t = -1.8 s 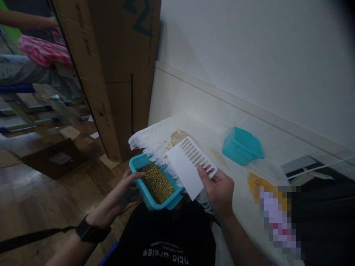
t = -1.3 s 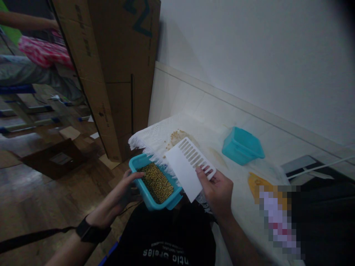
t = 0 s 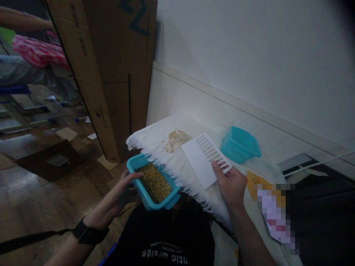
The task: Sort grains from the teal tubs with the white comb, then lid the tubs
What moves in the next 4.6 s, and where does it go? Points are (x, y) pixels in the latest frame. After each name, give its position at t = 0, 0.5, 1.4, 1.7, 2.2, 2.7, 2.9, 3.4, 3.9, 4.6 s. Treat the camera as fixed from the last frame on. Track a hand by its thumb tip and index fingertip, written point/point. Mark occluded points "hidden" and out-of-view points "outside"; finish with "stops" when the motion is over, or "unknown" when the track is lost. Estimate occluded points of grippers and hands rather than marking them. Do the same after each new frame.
white plastic comb: (205, 160) (189, 153) (182, 155) (184, 151) (180, 153) (178, 151) (177, 152) (175, 152) (186, 147) (181, 146)
right hand: (211, 160)/(211, 165) (194, 154)/(194, 160) (187, 155)/(188, 163) (189, 152)/(190, 159) (185, 152)/(186, 160) (182, 152)/(183, 160) (181, 153)/(182, 161) (180, 155)/(180, 162) (191, 147)/(192, 153) (185, 146)/(186, 153)

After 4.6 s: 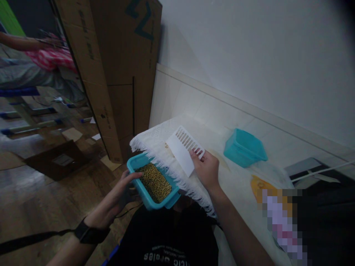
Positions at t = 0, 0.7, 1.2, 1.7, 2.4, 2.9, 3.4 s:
teal tub of beans: (153, 182) (150, 179) (147, 174) (148, 174) (145, 171) (146, 171) (145, 176)
white plastic comb: (185, 149) (179, 148) (175, 147) (175, 147) (168, 148) (164, 147) (191, 155)
left hand: (144, 177)/(139, 170) (142, 171)/(138, 169) (139, 164)/(134, 163) (138, 163)/(136, 163) (137, 162)/(132, 162) (138, 162)/(134, 162) (135, 167)/(133, 167)
right hand: (189, 149)/(190, 156) (183, 147)/(183, 154) (180, 146)/(178, 153) (180, 147)/(178, 155) (173, 151)/(171, 154) (169, 153)/(165, 152) (198, 159)/(199, 161)

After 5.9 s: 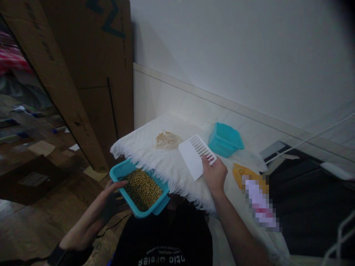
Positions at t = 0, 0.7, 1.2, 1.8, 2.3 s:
white plastic comb: (196, 156) (192, 142) (182, 135) (185, 133) (187, 133)
right hand: (203, 155)/(203, 159) (197, 142)/(200, 145) (186, 135)/(190, 135) (189, 133)/(192, 132) (192, 131)/(195, 132)

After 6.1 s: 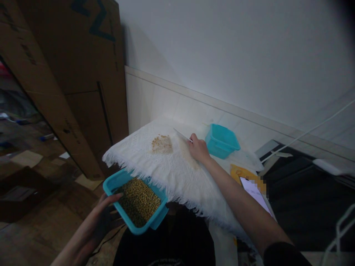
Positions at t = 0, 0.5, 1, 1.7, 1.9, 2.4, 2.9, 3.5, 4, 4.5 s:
teal tub of beans: hidden (138, 203) (145, 208) (149, 219) (149, 218) (149, 218) (148, 218) (148, 218) (149, 218) hidden
white plastic comb: (184, 138) (202, 148) (200, 159) (193, 147) (191, 144) (188, 139) (209, 150) (206, 148) (209, 150) (193, 135)
right hand: (189, 142)/(188, 141) (206, 149)/(210, 149) (208, 162)/(212, 158) (201, 149)/(205, 149) (199, 145)/(202, 146) (195, 141)/(198, 142) (214, 151)/(222, 152) (216, 148)/(221, 151) (208, 157)/(207, 159) (191, 144)/(190, 143)

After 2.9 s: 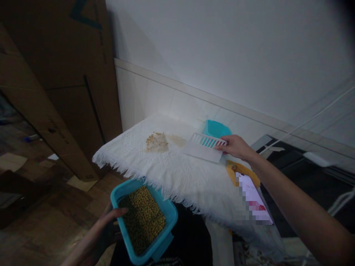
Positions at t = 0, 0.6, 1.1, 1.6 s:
white plastic comb: (205, 147) (202, 145) (206, 147) (189, 132)
left hand: (128, 205)/(126, 195) (130, 204)/(128, 193) (133, 207)/(133, 189) unknown
right hand: (210, 148)/(218, 149) (212, 145)/(217, 148) (205, 155)/(204, 156) (187, 142)/(186, 141)

